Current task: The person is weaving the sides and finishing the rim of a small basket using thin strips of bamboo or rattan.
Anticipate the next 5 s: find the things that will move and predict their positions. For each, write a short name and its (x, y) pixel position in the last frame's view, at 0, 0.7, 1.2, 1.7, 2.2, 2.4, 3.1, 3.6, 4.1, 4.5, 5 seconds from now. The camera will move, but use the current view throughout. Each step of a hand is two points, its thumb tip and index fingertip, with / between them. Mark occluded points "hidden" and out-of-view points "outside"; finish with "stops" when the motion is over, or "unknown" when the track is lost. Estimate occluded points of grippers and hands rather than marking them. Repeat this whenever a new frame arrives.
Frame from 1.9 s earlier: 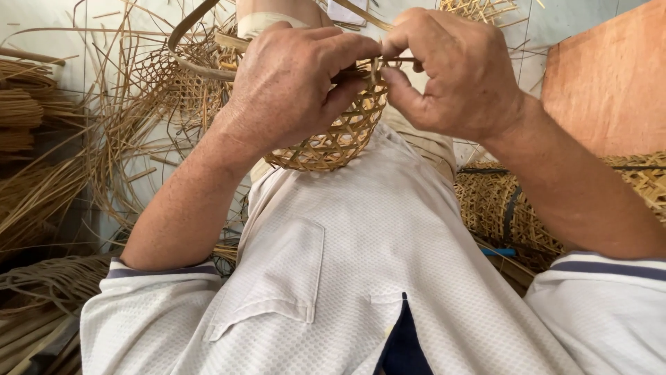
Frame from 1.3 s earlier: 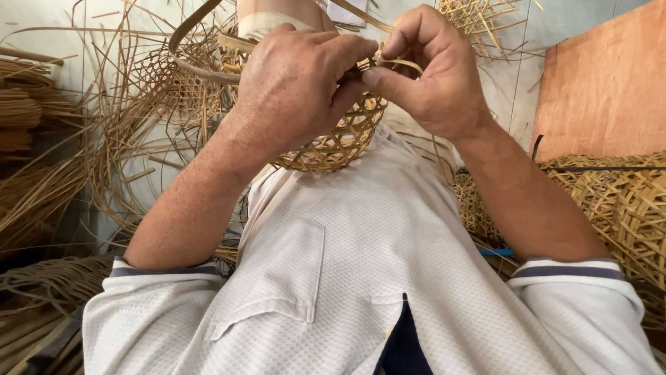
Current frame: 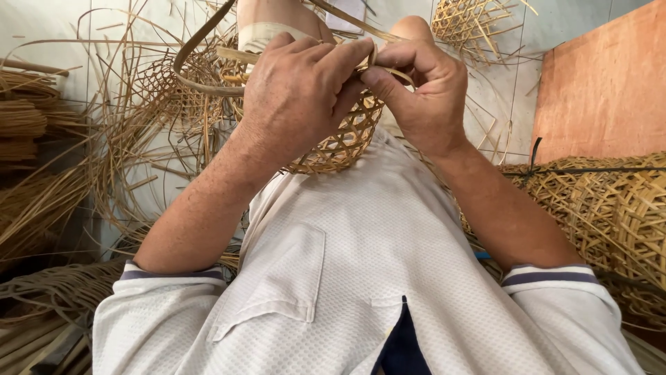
small open-weave bamboo basket: (317, 115) (311, 112) (303, 114) (290, 112) (291, 107) (292, 108) (298, 105) (268, 122) (290, 70) (290, 84) (292, 83)
thin bamboo binding strip: (402, 75) (395, 67) (402, 85) (429, 127) (440, 117) (432, 103) hidden hidden hidden hidden hidden
left hand: (367, 79)/(364, 43) (358, 68)/(360, 60) (360, 88)/(364, 66) (336, 80)/(344, 66) (334, 79)/(338, 74) (329, 83)/(334, 69) (340, 83)/(333, 79) (297, 188)/(243, 121) (220, 197)/(204, 215) (338, 79)/(335, 78) (347, 79)/(346, 70)
right hand: (366, 79)/(375, 70) (360, 73)/(361, 50) (372, 90)/(383, 86) (368, 68)/(368, 69) (366, 56)/(368, 60) (358, 54)/(359, 60) (341, 121)/outside unknown

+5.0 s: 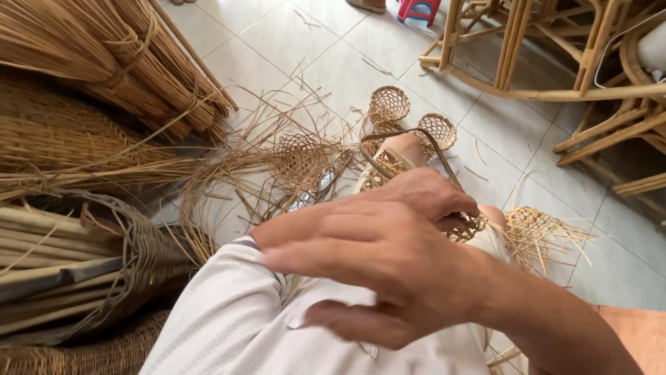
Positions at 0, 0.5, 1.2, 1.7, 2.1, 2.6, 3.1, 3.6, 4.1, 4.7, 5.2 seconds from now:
small open-weave bamboo basket: (418, 203) (409, 223) (413, 223) (427, 230) stops
thin bamboo binding strip: hidden (489, 229) (513, 252) (511, 268) (520, 272) (515, 270) (518, 286) (524, 291) (505, 255) (506, 244) (498, 238)
left hand: (457, 225)/(460, 219) (449, 221)/(457, 210) (440, 215)/(455, 207) (452, 226)/(482, 207) (455, 230)/(459, 222) (457, 224)/(466, 217) (461, 218)/(464, 215) (464, 225)/(466, 218) (461, 226)/(461, 218) stops
right hand: (304, 316)/(265, 265) (495, 237)/(487, 219) (499, 210)/(478, 200) (476, 221)/(477, 218) (479, 218)/(479, 217) (476, 219)/(474, 218) (486, 221)/(486, 227) (480, 231)/(482, 225) (472, 238)/(480, 231) (471, 228)/(482, 227) (480, 226)/(486, 228)

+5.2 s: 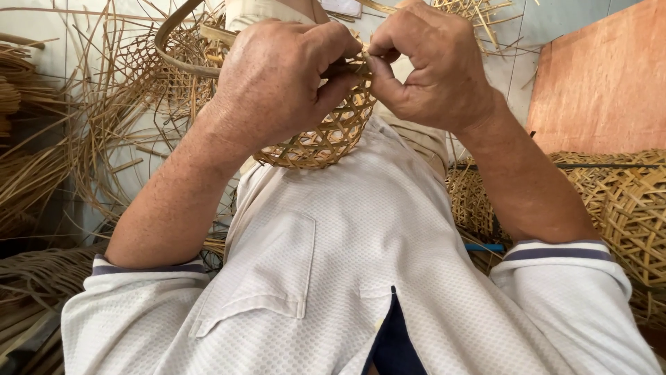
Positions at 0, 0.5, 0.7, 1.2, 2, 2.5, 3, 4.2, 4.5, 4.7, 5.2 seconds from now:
thin bamboo binding strip: (401, 57) (414, 67) (436, 88) (449, 123) (394, 72) (376, 70) hidden (363, 62) (370, 24) (462, 59) (422, 40)
left hand: (354, 74)/(340, 62) (359, 72)/(349, 59) (354, 80)/(350, 60) (352, 78)/(352, 63) (352, 84)/(366, 55) (343, 90)/(354, 46) (338, 96)/(337, 53) (342, 91)/(337, 54) (342, 96)/(330, 55) (341, 96)/(339, 37) (338, 106)/(346, 51)
right hand: (375, 55)/(378, 55) (377, 71)/(367, 59) (386, 65)/(375, 66) (390, 66)/(383, 63) (382, 85)/(385, 64) (382, 78)/(368, 53) unknown

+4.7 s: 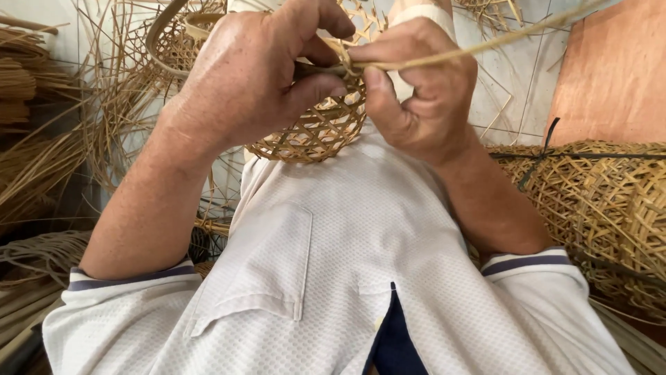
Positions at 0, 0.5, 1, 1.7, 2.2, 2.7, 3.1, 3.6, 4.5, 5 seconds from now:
thin bamboo binding strip: (468, 50) (423, 30) (466, 98) (462, 105) (470, 94) (450, 77) (459, 74) (451, 80) (475, 65) (464, 78)
left hand: (339, 91)/(334, 28) (335, 101)/(342, 43) (345, 85)/(331, 62) (342, 85)/(338, 67) (346, 71)/(336, 59) (347, 71)/(336, 55) (352, 69)/(334, 51) (347, 66)/(351, 39) (351, 67)/(337, 59) (365, 70)/(340, 63)
right hand: (366, 72)/(354, 60) (372, 61)/(357, 61) (336, 92)/(346, 44) (375, 68)/(386, 56) (377, 116)/(374, 72) (361, 84)/(381, 53) (363, 75)/(378, 51) (363, 79)/(369, 75) (368, 66)/(382, 63) (361, 71)/(369, 44)

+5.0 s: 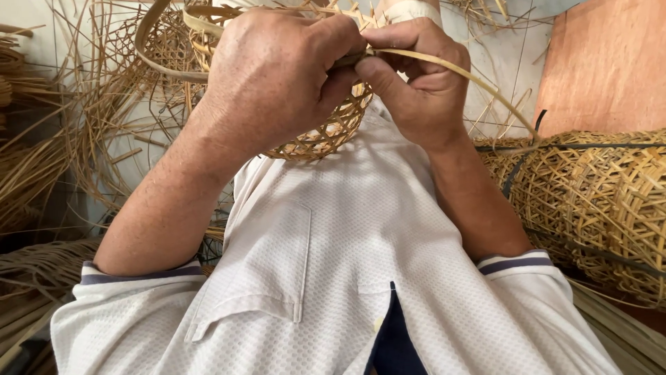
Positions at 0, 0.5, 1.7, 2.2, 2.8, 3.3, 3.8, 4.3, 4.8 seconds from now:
thin bamboo binding strip: (463, 74) (466, 90) (465, 83) (414, 55) (474, 85) (459, 110) (457, 120) (426, 125) (421, 122)
left hand: (364, 67)/(341, 60) (348, 72)/(343, 59) (339, 76)/(345, 60) (337, 83)/(344, 59) (335, 82)/(346, 77) (315, 77)/(338, 58) (288, 92)/(327, 80) (297, 97)/(347, 86) (314, 88)/(333, 75)
right hand: (360, 68)/(368, 41) (378, 62)/(378, 54) (373, 146)/(381, 125) (392, 75)/(392, 58) (372, 86)/(350, 78) (365, 87)/(343, 77) (362, 101)/(344, 90) (366, 99)/(358, 108) (363, 95)/(346, 91)

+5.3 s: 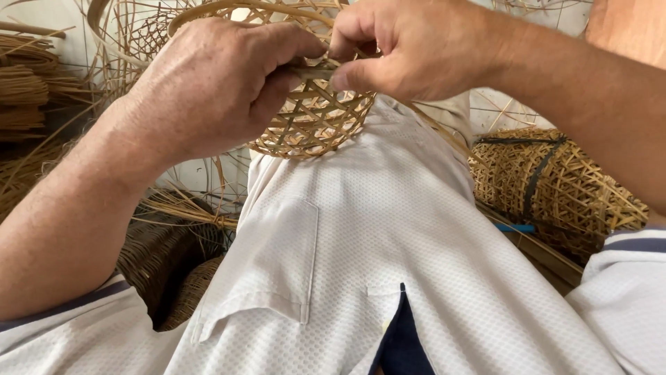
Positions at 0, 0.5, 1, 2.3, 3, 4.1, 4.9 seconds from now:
small open-weave bamboo basket: (291, 78) (300, 76) (295, 77) (293, 79) (281, 48) (281, 49) (288, 63)
thin bamboo binding strip: (421, 117) (394, 78) (367, 71) (382, 54) (381, 63) (366, 70) (394, 82)
left hand: (286, 73)/(309, 61) (285, 74)/(318, 55) (307, 76)/(330, 54) (315, 58)/(334, 26) (323, 90)/(332, 38) (311, 88)/(340, 41) (336, 78)/(343, 54)
right hand: (341, 84)/(346, 78) (377, 90)/(383, 71) (371, 70)/(392, 76) (368, 53)/(389, 31) (378, 90)/(383, 77) (372, 81)/(372, 49) (379, 86)/(390, 78)

